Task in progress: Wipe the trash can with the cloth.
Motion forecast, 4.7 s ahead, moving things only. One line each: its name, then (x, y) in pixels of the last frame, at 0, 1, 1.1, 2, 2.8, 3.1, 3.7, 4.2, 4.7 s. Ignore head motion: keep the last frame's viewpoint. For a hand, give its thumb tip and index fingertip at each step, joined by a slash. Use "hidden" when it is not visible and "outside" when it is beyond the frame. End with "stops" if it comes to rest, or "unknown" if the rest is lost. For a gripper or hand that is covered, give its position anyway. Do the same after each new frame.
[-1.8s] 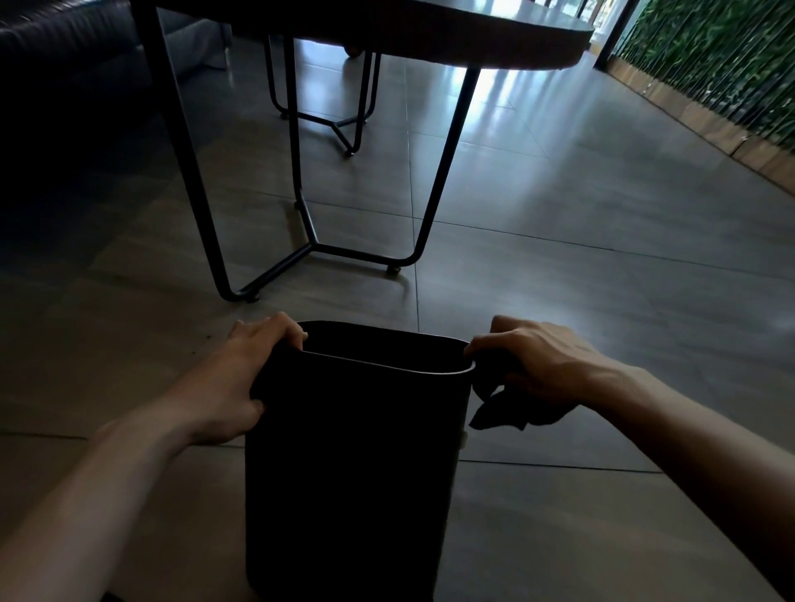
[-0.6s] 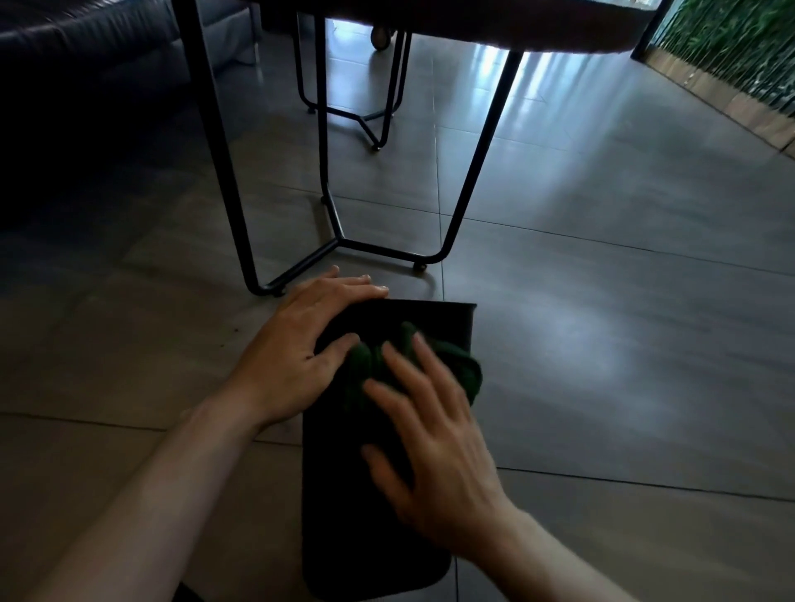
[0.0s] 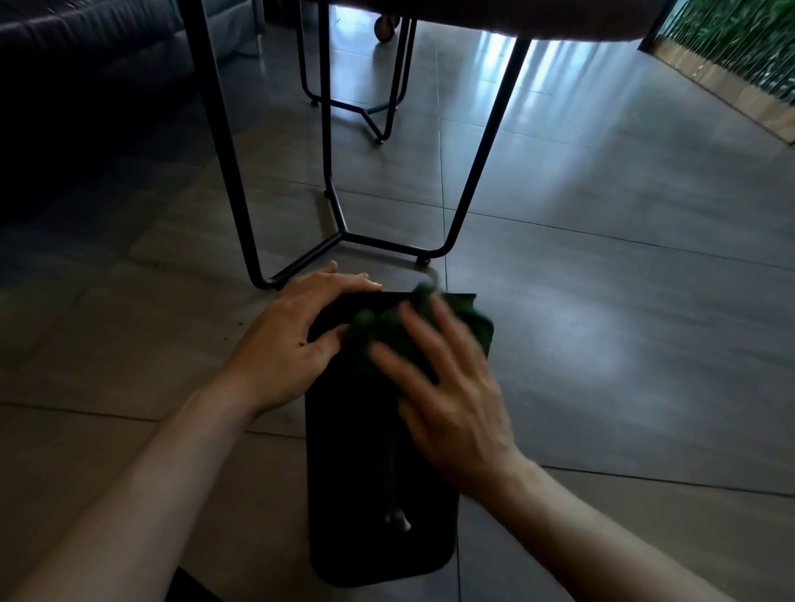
black trash can: (385, 437) (399, 439) (399, 439) (398, 431) (403, 432) (403, 430) (410, 422) stops
green cloth: (420, 329) (423, 416) (436, 334) (412, 507) (446, 361) (421, 485) (440, 470) (437, 476) (445, 464)
left hand: (352, 328)/(374, 284) (362, 334)/(398, 292) (362, 331)/(402, 290) (358, 337)/(391, 299) (365, 337)/(399, 300) (364, 343)/(399, 307) (369, 347)/(403, 312) stops
right hand: (397, 377)/(382, 341) (378, 475)/(345, 455) (382, 390)/(372, 344) (404, 556)/(359, 537) (408, 415)/(392, 395) (378, 551)/(353, 524) (408, 510)/(387, 501) (416, 516)/(393, 498) (412, 510)/(394, 501)

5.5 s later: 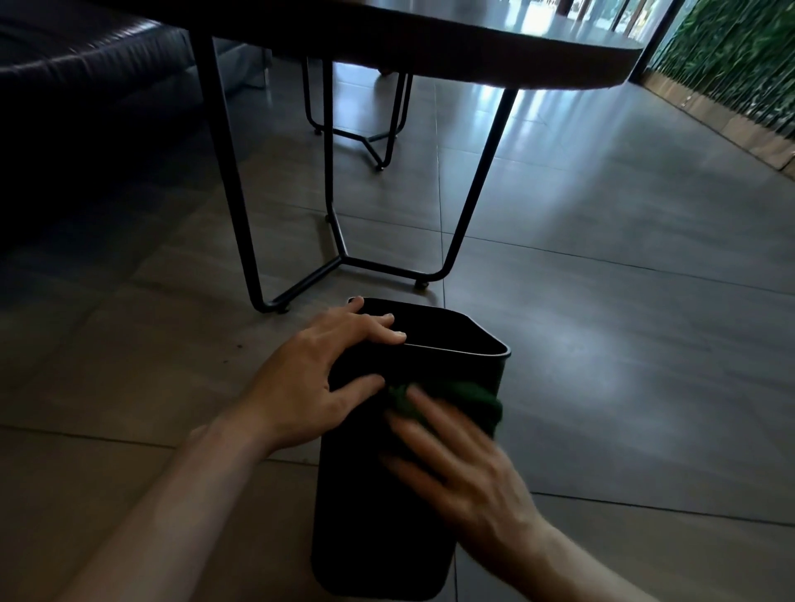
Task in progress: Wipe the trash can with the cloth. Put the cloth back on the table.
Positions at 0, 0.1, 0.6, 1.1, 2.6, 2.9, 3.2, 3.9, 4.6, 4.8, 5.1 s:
black trash can: (397, 447) (394, 440) (360, 468) (327, 475) (415, 398) (450, 363) (512, 282) stops
green cloth: (447, 407) (441, 484) (613, 382) (506, 405) (508, 393) (504, 381) (517, 387) outside hidden hidden hidden
left hand: (380, 379)/(399, 335) (382, 383)/(398, 333) (345, 399)/(367, 360) (275, 372)/(296, 332) (340, 355)/(287, 302) (340, 355)/(288, 303) (340, 353)/(287, 302) outside unknown
right hand: (414, 460)/(395, 445) (374, 533)/(377, 525) (607, 307)/(600, 328) (472, 386)/(472, 370) (485, 386)/(503, 346) (487, 387)/(499, 349) (499, 379)/(524, 353) outside unknown

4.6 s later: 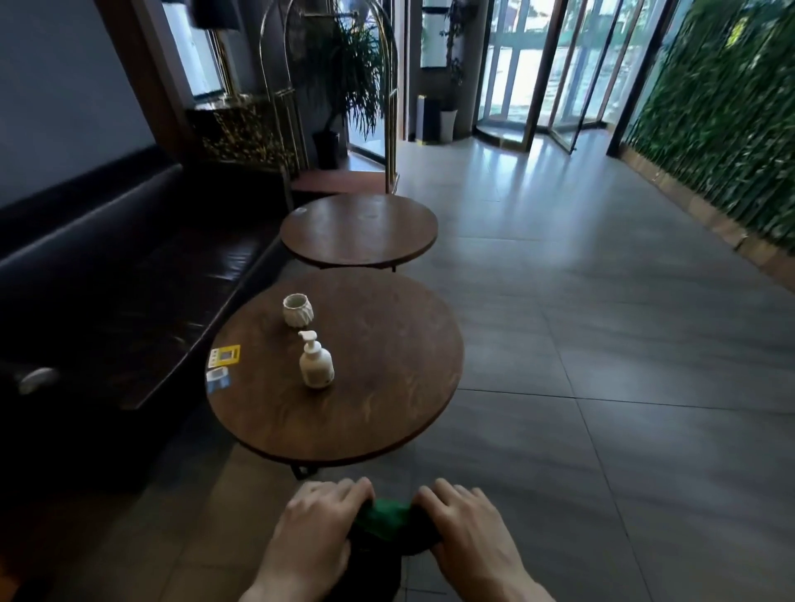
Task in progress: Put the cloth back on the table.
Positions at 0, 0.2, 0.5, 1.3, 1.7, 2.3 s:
green cloth: (391, 525) (386, 495) (369, 422) (396, 351) (404, 345) (403, 354)
left hand: (339, 531)/(373, 497) (340, 498)/(369, 469) (335, 426)/(353, 407) (375, 354)/(387, 339) (405, 359)/(401, 338) (404, 368)/(399, 345)
right hand: (432, 560)/(420, 525) (428, 513)/(413, 485) (409, 452)/(396, 427) (419, 351)/(411, 342) (410, 363)/(409, 345) (408, 368)/(408, 350)

